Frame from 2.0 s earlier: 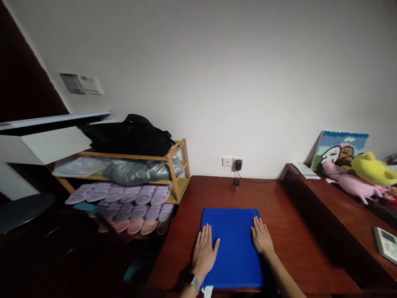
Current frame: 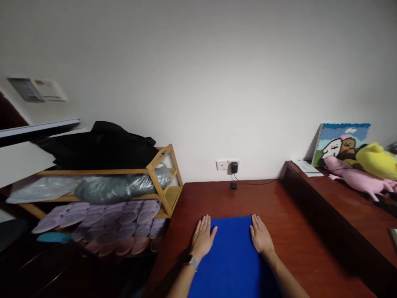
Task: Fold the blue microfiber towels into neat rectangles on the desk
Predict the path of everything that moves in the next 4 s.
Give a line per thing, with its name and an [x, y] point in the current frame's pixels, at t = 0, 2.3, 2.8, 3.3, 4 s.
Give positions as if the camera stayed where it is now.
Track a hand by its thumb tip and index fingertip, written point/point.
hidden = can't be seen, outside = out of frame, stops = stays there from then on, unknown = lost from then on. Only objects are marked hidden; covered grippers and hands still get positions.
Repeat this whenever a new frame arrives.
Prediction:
blue microfiber towel: [231, 255] [242, 274] [249, 287] [244, 287] [225, 296]
left hand: [216, 228]/[211, 216] outside outside outside outside

